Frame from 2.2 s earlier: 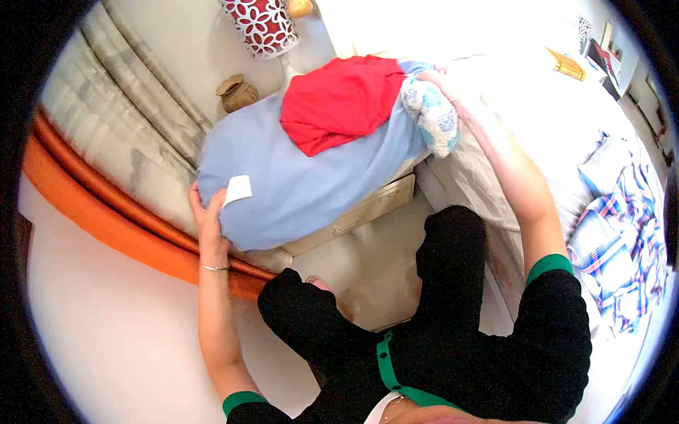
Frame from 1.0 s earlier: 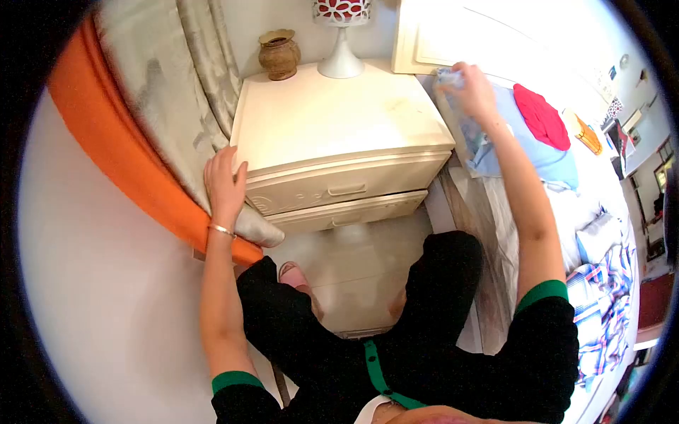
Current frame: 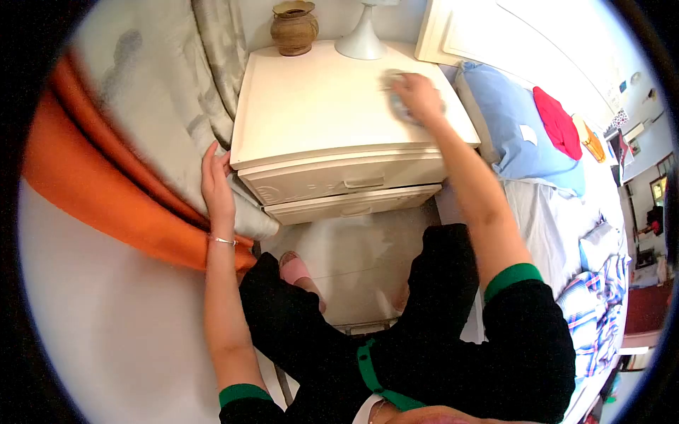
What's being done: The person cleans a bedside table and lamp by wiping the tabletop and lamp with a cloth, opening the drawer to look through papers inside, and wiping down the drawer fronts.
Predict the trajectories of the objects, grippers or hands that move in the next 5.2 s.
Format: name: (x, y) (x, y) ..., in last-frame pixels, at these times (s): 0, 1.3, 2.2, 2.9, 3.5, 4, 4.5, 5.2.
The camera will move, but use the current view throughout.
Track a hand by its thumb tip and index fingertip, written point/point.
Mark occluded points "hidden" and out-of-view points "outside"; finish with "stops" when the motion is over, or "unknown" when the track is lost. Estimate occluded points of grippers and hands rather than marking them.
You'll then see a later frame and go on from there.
gray and blue cleaning cloth: (397, 95) (252, 127) (259, 69) (389, 76) (385, 51) (394, 67) (335, 57) (286, 46)
brown clay vase: (294, 29) (294, 29) (294, 29) (294, 29) (294, 29) (302, 28) (268, 13) (244, 9)
left hand: (212, 156)/(216, 143) (205, 151)/(215, 138) (213, 148)/(220, 136) (261, 124)/(255, 105) (283, 51)/(263, 37) (300, 29)/(293, 12) (271, 13)/(257, 5) (244, 9)/(226, 0)
right hand: (393, 86)/(401, 84) (261, 143)/(243, 130) (251, 67)/(260, 63) (390, 88)/(385, 75) (391, 44)/(393, 44) (402, 67)/(401, 63) (348, 71)/(335, 60) (292, 50)/(289, 47)

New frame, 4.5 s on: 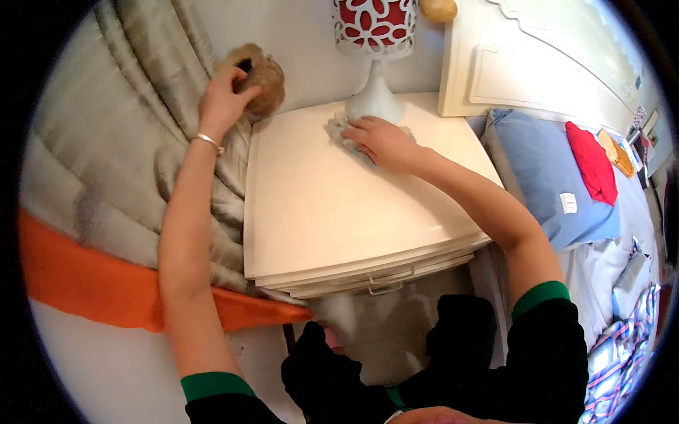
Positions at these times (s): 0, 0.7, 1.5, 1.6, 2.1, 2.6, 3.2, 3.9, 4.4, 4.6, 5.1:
gray and blue cleaning cloth: (345, 132) (289, 117) (297, 160) (292, 189) (491, 143) (479, 171) (411, 121) (381, 97) (398, 97) (403, 112) (391, 83)
brown clay vase: (258, 83) (228, 82) (249, 97) (260, 106) (281, 107) (276, 103) stops
table lamp with red and white floral shade: (375, 42) (375, 42) (375, 42) (375, 42) (375, 42) (375, 42) (370, 39) (327, 18) (334, 33) (328, 37) (339, 47)
left hand: (258, 87)/(242, 76) (226, 86)/(204, 75) (245, 100)/(228, 89) (256, 106)/(242, 95) (283, 105)/(267, 89) (386, 96)/(366, 69) (382, 57)/(380, 52) (347, 37)/(340, 47) (346, 64)/(343, 59) (344, 66)/(340, 66) (313, 138)/(305, 122)
right hand: (363, 149)/(345, 137) (296, 122)/(293, 117) (262, 202)/(251, 201) (301, 218)/(289, 213) (497, 106)/(495, 104) (496, 158)/(492, 145) (418, 127)/(416, 114) (345, 118)/(346, 107) (406, 112)/(405, 102) (409, 133)/(408, 119) (403, 80)/(410, 70)

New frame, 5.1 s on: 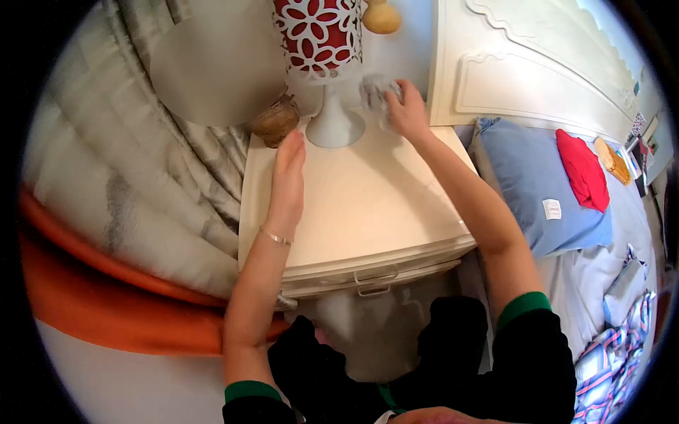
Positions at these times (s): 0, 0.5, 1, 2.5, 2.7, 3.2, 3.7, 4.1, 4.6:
gray and blue cleaning cloth: (378, 95) (375, 128) (338, 91) (362, 131) (353, 121) (331, 141) (346, 111) (374, 115) (368, 119)
left hand: (302, 147)/(296, 132) (314, 134)/(312, 127) (327, 145)/(328, 137) (306, 141)/(300, 120) (306, 141)/(301, 119) (307, 139)/(301, 118) (331, 152)/(335, 133) (331, 151)/(334, 129) (331, 152)/(334, 137)
right hand: (389, 92)/(397, 82) (388, 127)/(385, 123) (327, 91)/(351, 75) (366, 152)/(377, 127) (371, 137)/(364, 112) (339, 148)/(346, 141) (339, 83)/(345, 81) (364, 123)/(382, 119) (369, 133)/(379, 132)

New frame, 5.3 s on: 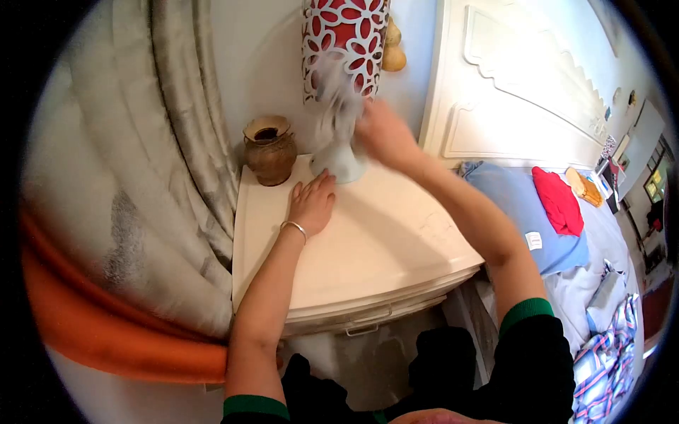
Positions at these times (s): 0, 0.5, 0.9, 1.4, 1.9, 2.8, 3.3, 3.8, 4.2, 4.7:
gray and blue cleaning cloth: (336, 101) (425, 221) (428, 219) (448, 217) (372, 180) (377, 235) (374, 42) (374, 96) (372, 143) (473, 46)
table lamp with red and white floral shade: (345, 69) (345, 69) (344, 71) (380, 84) (368, 87) (363, 96) (359, 117) (367, 98) (367, 76) (370, 82)
left hand: (330, 195)/(331, 178) (336, 144)/(320, 133) (348, 117)/(331, 108) (367, 139)/(355, 124) (356, 150)/(348, 129) (358, 149)/(351, 137) (363, 151)/(351, 150) (363, 148)/(350, 140) (361, 150)/(346, 142) (372, 141)/(364, 129)
right hand: (365, 133)/(360, 123) (452, 231)/(450, 217) (455, 232)/(455, 218) (469, 222)/(469, 206) (383, 155)/(386, 142) (388, 228)/(380, 210) (390, 92)/(383, 68) (416, 93)/(418, 54) (401, 176)/(391, 157) (487, 52)/(500, 31)

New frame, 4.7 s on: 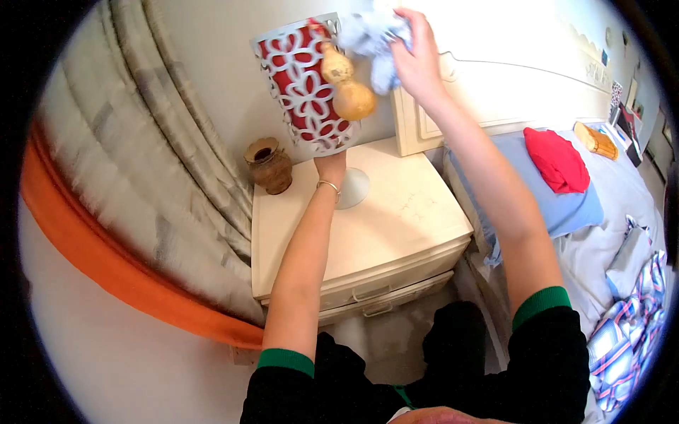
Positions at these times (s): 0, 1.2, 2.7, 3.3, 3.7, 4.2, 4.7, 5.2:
gray and blue cleaning cloth: (375, 42) (289, 124) (319, 128) (361, 184) (325, 164) (337, 162) (317, 176) (314, 175)
table lamp with red and white floral shade: (313, 101) (301, 90) (294, 93) (292, 112) (293, 114) (287, 114) (295, 117) (292, 114)
left hand: (344, 142)/(337, 133) (330, 148)/(328, 150) (330, 143)/(330, 151) (328, 147)/(325, 152) (326, 148)/(324, 152) (317, 145)/(323, 144) (315, 152)/(326, 150) (324, 156)/(326, 153)
right hand: (389, 41)/(395, 16) (311, 149)/(298, 141) (344, 124)/(329, 114) (362, 195)/(348, 176) (356, 175)/(341, 171) (362, 173)/(351, 157) (344, 188)/(329, 176) (332, 190)/(320, 179)

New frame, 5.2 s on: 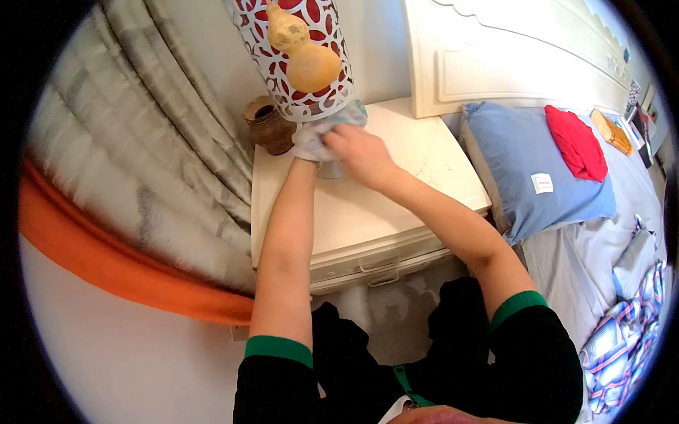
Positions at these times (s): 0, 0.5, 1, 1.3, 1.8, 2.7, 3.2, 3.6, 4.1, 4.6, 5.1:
gray and blue cleaning cloth: (324, 132) (336, 153) outside (344, 151) outside (386, 116) (323, 209) (402, 212) (456, 225) (426, 295) (426, 243)
table lamp with red and white floral shade: (299, 66) (301, 60) (305, 65) (290, 61) (291, 73) (287, 75) (309, 80) (352, 141) hidden hidden hidden
left hand: (334, 113)/(336, 110) (329, 115)/(329, 103) (337, 99)/(333, 110) (324, 104)/(325, 99) (331, 107)/(314, 95) (322, 97)/(319, 108) (331, 106)/(321, 108) (329, 235)/(329, 215) (388, 342)/(395, 328) (357, 372)/(353, 360) (367, 382)/(366, 369)
right hand: (344, 150)/(331, 137) (359, 149)/(348, 129) (334, 16)/outside (359, 148)/(345, 130) (330, 30)/(328, 6) (398, 106)/(380, 94) (331, 227)/(317, 216) (424, 232)/(411, 219) (467, 249)/(469, 230) (436, 285)/(434, 273) (421, 254)/(424, 235)

